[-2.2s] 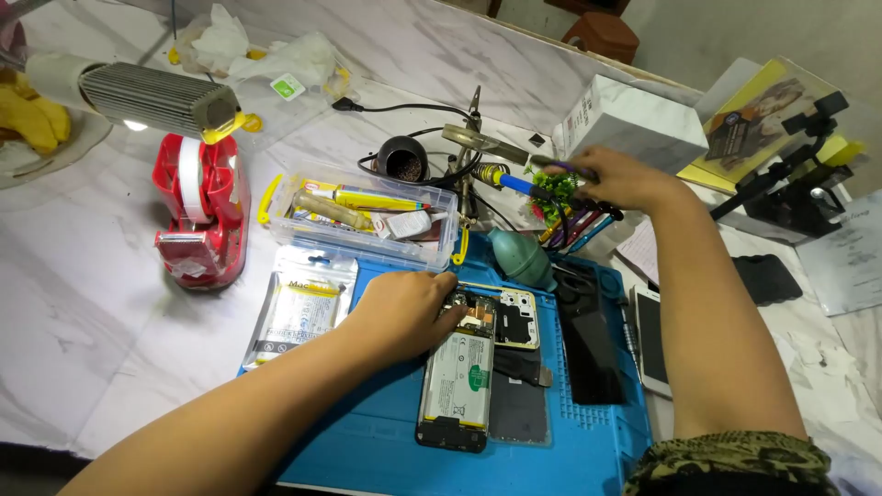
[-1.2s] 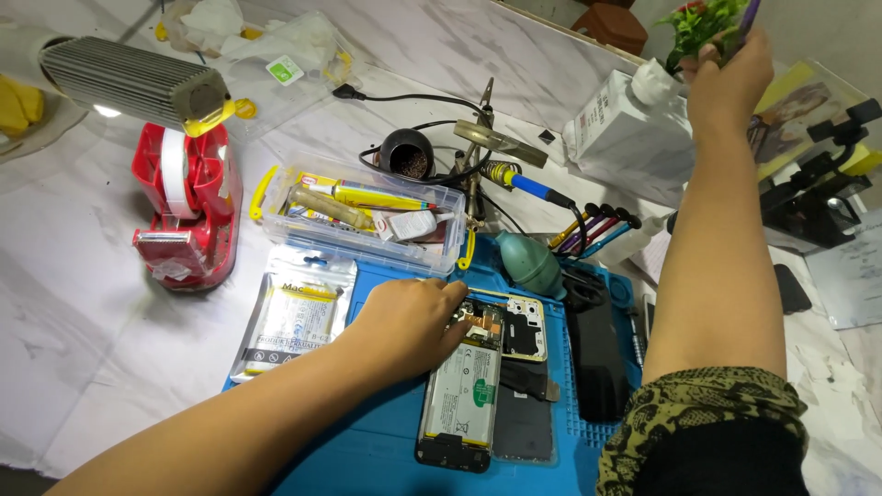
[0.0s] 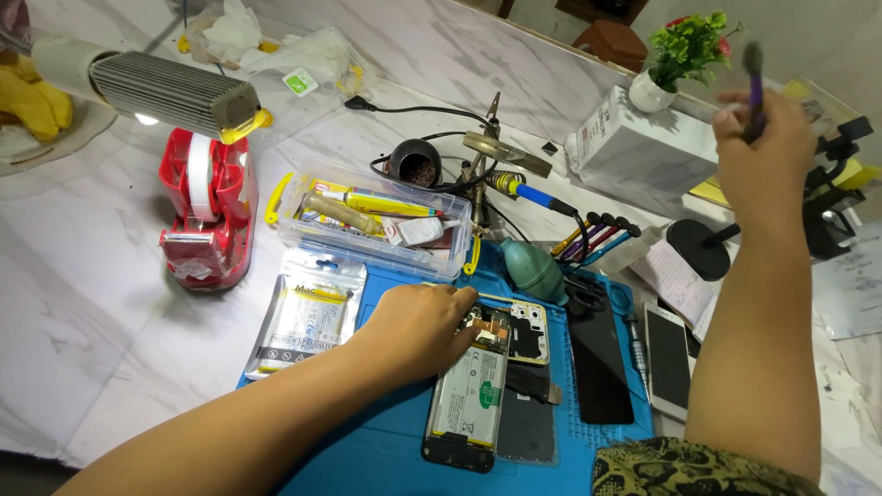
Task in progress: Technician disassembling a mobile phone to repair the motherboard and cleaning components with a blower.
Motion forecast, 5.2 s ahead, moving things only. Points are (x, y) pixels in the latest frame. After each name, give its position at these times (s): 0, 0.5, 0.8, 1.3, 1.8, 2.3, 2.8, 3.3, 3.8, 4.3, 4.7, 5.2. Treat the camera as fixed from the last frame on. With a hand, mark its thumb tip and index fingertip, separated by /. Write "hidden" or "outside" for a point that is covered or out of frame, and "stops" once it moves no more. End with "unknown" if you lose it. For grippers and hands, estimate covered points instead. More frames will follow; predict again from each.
purple and green toothbrush: (755, 99) (665, 230) (669, 220) (641, 373) (560, 324) (569, 312) (557, 311) (547, 318) (540, 321) (538, 322) (543, 317) (518, 308)
translucent needle-tip squeeze bottle: (628, 252) (628, 252) (632, 258) (542, 371) (471, 262) (471, 264) (455, 249) (450, 240) (449, 242) (454, 246) (446, 242) (447, 235)
left hand: (480, 325)/(458, 313) (482, 329)/(480, 305) (482, 322)/(483, 299) (548, 413)/(580, 328) (473, 281)/(493, 242) (467, 281)/(492, 249) (440, 261)/(474, 244) (430, 247)/(473, 247) (434, 254)/(478, 250) (439, 256)/(480, 257) (429, 244)/(467, 241) (461, 263)/(463, 219)
right hand: (726, 112)/(718, 104) (651, 239)/(674, 209) (666, 230)/(687, 206) (608, 347)/(651, 305) (555, 363)/(568, 338) (586, 336)/(572, 315) (582, 332)/(569, 313) (574, 334)/(560, 320) (567, 337)/(555, 321) (565, 338)/(552, 324) (575, 338)/(557, 321) (561, 342)/(538, 312)

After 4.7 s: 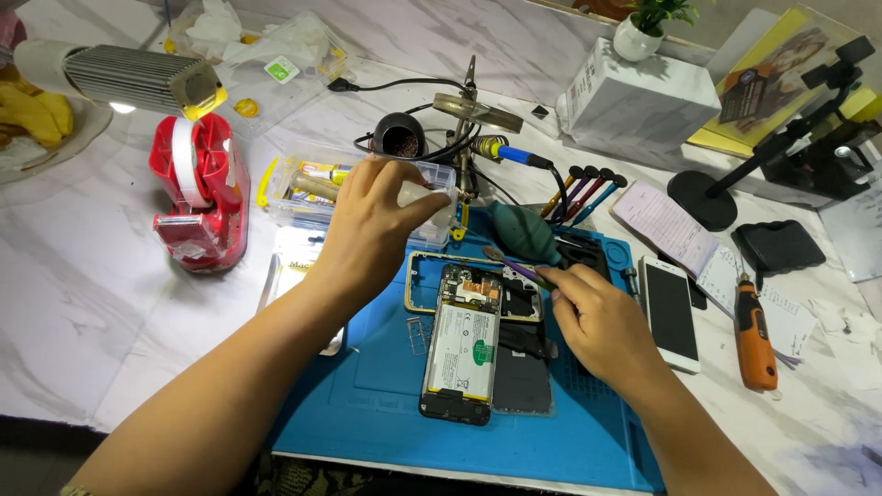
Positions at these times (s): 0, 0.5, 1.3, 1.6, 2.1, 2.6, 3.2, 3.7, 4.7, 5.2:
purple and green toothbrush: (525, 271) (501, 264) (512, 298) (518, 293) (507, 300) (522, 293) (579, 320) (768, 293) (756, 219) (569, 312)
translucent needle-tip squeeze bottle: (426, 207) (424, 198) (439, 257) (437, 256) (442, 261) (445, 267) (482, 299) (641, 254) (631, 215) (631, 215)
left hand: (407, 208)/(440, 200) (434, 222)/(433, 178) (448, 280)/(445, 244) (446, 282)/(444, 244) (450, 296)/(450, 247) (446, 302)/(451, 246) (482, 321)/(502, 236) (500, 351)/(522, 291) (476, 312)/(486, 295) (480, 317)/(480, 309)
right hand: (557, 289)/(540, 274) (545, 294)/(520, 267) (554, 300)/(524, 292) (561, 293)/(537, 287) (546, 302)/(522, 296) (564, 300)/(543, 295) (516, 316)/(528, 262) (698, 251)/(712, 238) (698, 204)/(704, 205) (561, 324)/(564, 306)

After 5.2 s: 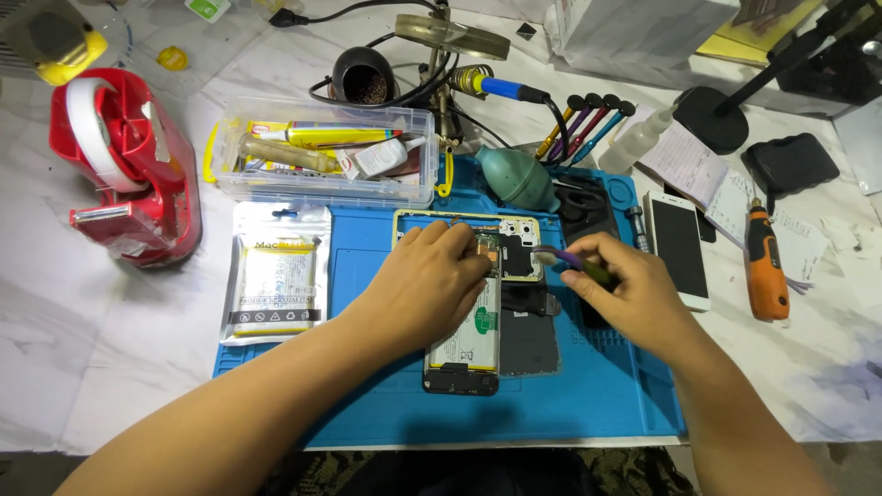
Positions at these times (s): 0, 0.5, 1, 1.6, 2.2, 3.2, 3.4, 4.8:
purple and green toothbrush: (575, 263) (530, 254) (520, 265) (514, 272) (510, 272) (560, 227) (609, 219) (502, 256)
left hand: (479, 279)/(477, 269) (479, 272)/(477, 274) (472, 279)/(478, 281) (469, 315)/(481, 259) (465, 318)/(482, 255) (635, 479)/(650, 475) (660, 438)/(610, 403) (446, 242)/(456, 234)
right hand: (567, 277)/(569, 257) (566, 275)/(557, 257) (561, 274)/(543, 262) (558, 276)/(534, 267) (559, 280)/(533, 261) (589, 239)/(589, 223) (633, 233)/(636, 217) (546, 257)/(530, 241)

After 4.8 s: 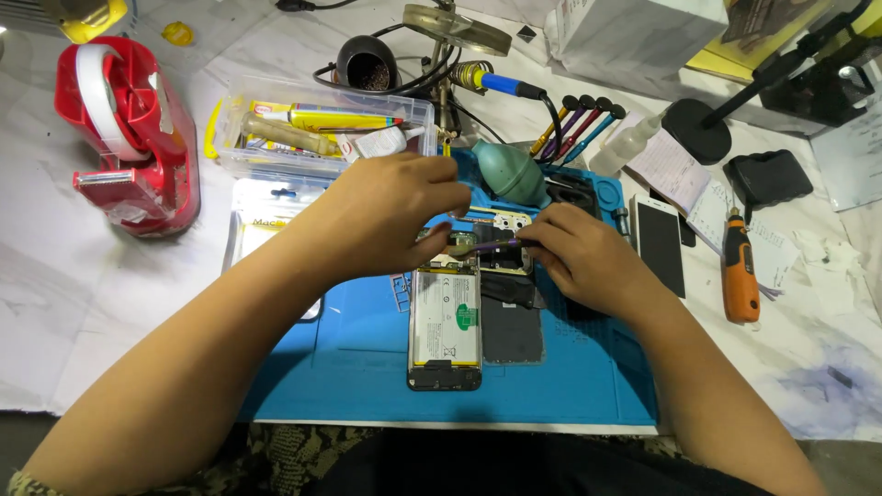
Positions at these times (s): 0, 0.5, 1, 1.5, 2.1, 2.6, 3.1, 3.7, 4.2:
purple and green toothbrush: (493, 245) (467, 252) (457, 250) (457, 259) (453, 260) (494, 252) (498, 330) (518, 333) (518, 333)
opened phone with exposed battery: (445, 311) (445, 311) (445, 311) (445, 311) (445, 311) (445, 311) (445, 311) (454, 304) (439, 236)
left hand: (441, 226)/(451, 218) (409, 280)/(423, 227) (407, 281)/(423, 229) (408, 281)/(423, 231) (409, 281)/(424, 229) (405, 281)/(422, 229) (427, 282)/(424, 233) (459, 243)/(450, 221) (425, 150)/(431, 159)
right hand: (535, 249)/(521, 233) (507, 245)/(497, 245) (500, 247)/(491, 244) (499, 258)/(493, 254) (495, 258)/(489, 253) (541, 255)/(525, 251) (506, 358)/(498, 314) (462, 395)/(482, 353) (534, 218)/(526, 210)

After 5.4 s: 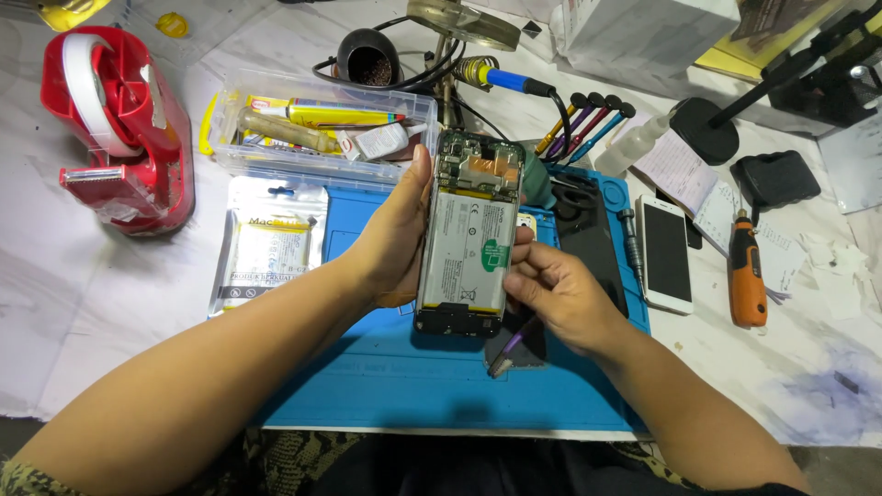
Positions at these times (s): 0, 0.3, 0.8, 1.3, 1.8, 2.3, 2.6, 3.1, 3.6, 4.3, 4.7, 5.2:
opened phone with exposed battery: (469, 237) (465, 255) (468, 284) (470, 285) (479, 261) (489, 269) stops
teal rubber air blower: (535, 179) (535, 179) (509, 172) (604, 170) (646, 227) (650, 257) (649, 258) (633, 286) (615, 307) (618, 273) (601, 296) (606, 295)
left hand: (416, 152)/(517, 183) (431, 162)/(507, 200) (448, 179)/(512, 223) (505, 220)/(504, 229) (499, 218)/(493, 207) (517, 244)/(510, 236) (515, 248)/(513, 233) (509, 243)/(503, 227) (510, 243)/(503, 229) (508, 246)/(503, 216) (511, 248)/(505, 217) (514, 253)/(509, 221)
right hand: (508, 280)/(492, 266) (532, 198)/(525, 169) (519, 216)/(512, 169) (566, 204)/(647, 147) (592, 257)/(739, 210) (594, 287)/(752, 259) (574, 286)/(753, 275) (553, 297)/(717, 310) (532, 307)/(689, 349) (530, 296)/(591, 231) (574, 336)/(599, 247) (565, 318)/(594, 243)

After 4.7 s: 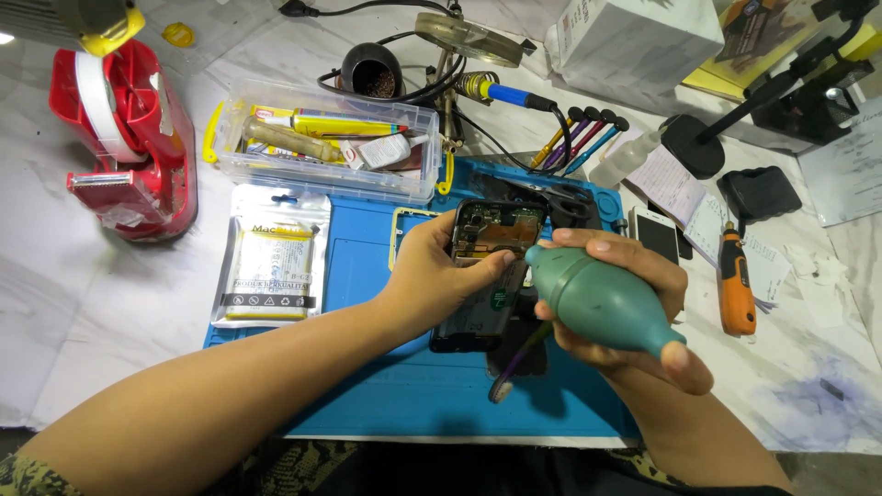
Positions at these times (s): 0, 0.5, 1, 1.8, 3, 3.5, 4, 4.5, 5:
teal rubber air blower: (601, 299) (603, 299) (605, 310) (608, 308) (619, 294) (617, 295) (619, 307) (612, 301) (605, 301)
left hand: (508, 256)/(502, 226) (512, 261)/(506, 229) (514, 261)/(508, 231) (512, 259)/(506, 230) (514, 259)/(507, 241) (515, 261)/(509, 242) (514, 261)/(506, 243) (514, 262)/(508, 243) (514, 259)/(507, 233)
right hand: (573, 340)/(595, 254) (563, 323)/(590, 251) (556, 316)/(598, 242) (565, 304)/(657, 282) (567, 287)/(695, 333) (556, 296)/(693, 347) (568, 313)/(616, 258) (544, 297)/(676, 333) (541, 310)/(602, 242)

